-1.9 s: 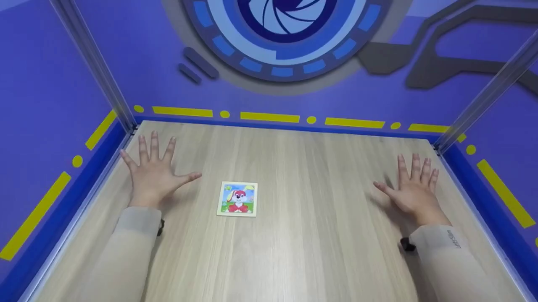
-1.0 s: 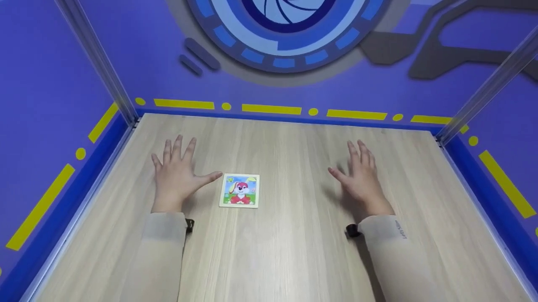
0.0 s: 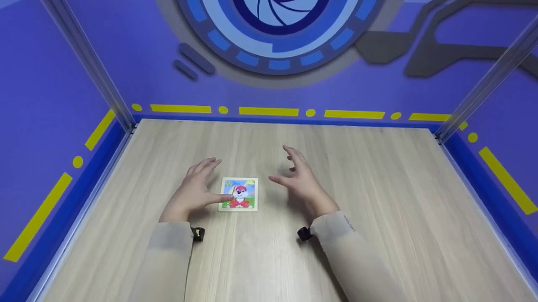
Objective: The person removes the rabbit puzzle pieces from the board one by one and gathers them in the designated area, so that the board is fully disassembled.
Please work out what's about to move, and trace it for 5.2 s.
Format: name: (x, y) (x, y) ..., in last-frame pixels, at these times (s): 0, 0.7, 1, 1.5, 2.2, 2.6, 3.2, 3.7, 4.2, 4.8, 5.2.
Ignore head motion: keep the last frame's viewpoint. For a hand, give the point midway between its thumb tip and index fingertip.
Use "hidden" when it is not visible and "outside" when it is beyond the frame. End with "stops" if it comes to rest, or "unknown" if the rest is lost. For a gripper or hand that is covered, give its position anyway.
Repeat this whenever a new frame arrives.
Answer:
left hand: (230, 181) (233, 196) stops
right hand: (279, 164) (251, 169) (243, 177) (237, 189) stops

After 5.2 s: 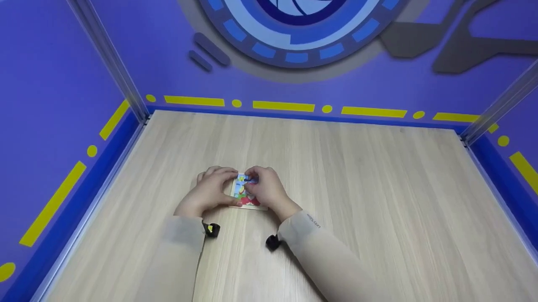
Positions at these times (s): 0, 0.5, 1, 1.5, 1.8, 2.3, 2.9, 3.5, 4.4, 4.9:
blue puzzle piece with yellow-green motif: (241, 178) (247, 176) (278, 170) (293, 167) (295, 169) (298, 172) stops
right hand: (248, 184) (255, 180) (284, 174) (300, 170) (303, 172) (305, 174) (298, 170) (266, 174) (251, 185) (251, 187)

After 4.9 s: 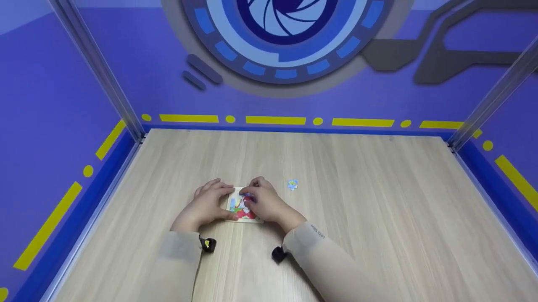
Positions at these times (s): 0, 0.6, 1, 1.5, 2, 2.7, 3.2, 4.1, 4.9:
blue puzzle piece with red patch: (246, 194) (246, 194) (246, 193) (247, 194) (247, 194) (248, 191) (277, 174) (311, 176) (310, 183)
right hand: (246, 200) (246, 199) (247, 197) (249, 196) (249, 196) (251, 193) (283, 180) (316, 181) (316, 187)

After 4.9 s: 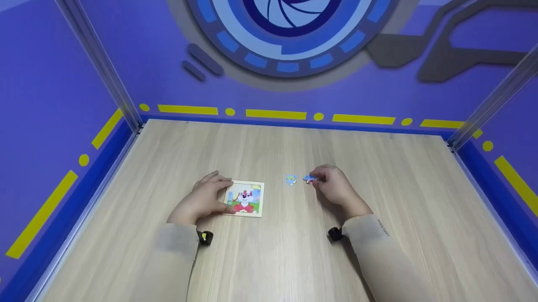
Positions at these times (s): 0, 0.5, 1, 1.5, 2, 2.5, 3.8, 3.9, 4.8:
right hand: (314, 182) (314, 181) (300, 178) (268, 170) (260, 182) (256, 195) (257, 192) (257, 192) (261, 183)

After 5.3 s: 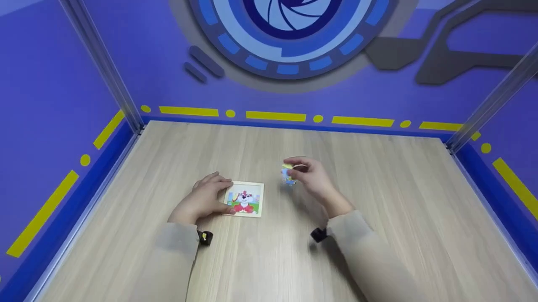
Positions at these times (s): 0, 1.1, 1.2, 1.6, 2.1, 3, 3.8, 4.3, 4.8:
blue puzzle piece with yellow corner: (287, 170) (330, 175) (330, 177) (330, 180) stops
right hand: (289, 170) (333, 176) (335, 177) (334, 179) (335, 181) (333, 182) (296, 176) (260, 173) (246, 183)

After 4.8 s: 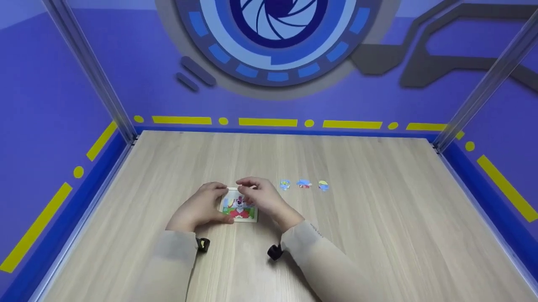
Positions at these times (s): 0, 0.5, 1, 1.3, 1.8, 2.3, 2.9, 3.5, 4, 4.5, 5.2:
puzzle piece with rabbit ear and grass: (229, 202) (229, 202) (229, 202) (229, 202) (228, 202) (229, 202) (228, 201) (229, 201) (233, 195) (258, 199) (291, 198)
right hand: (241, 188) (238, 203) (237, 206) (237, 207) (237, 207) (237, 207) (237, 205) (237, 204) (241, 199) (267, 201) (299, 199)

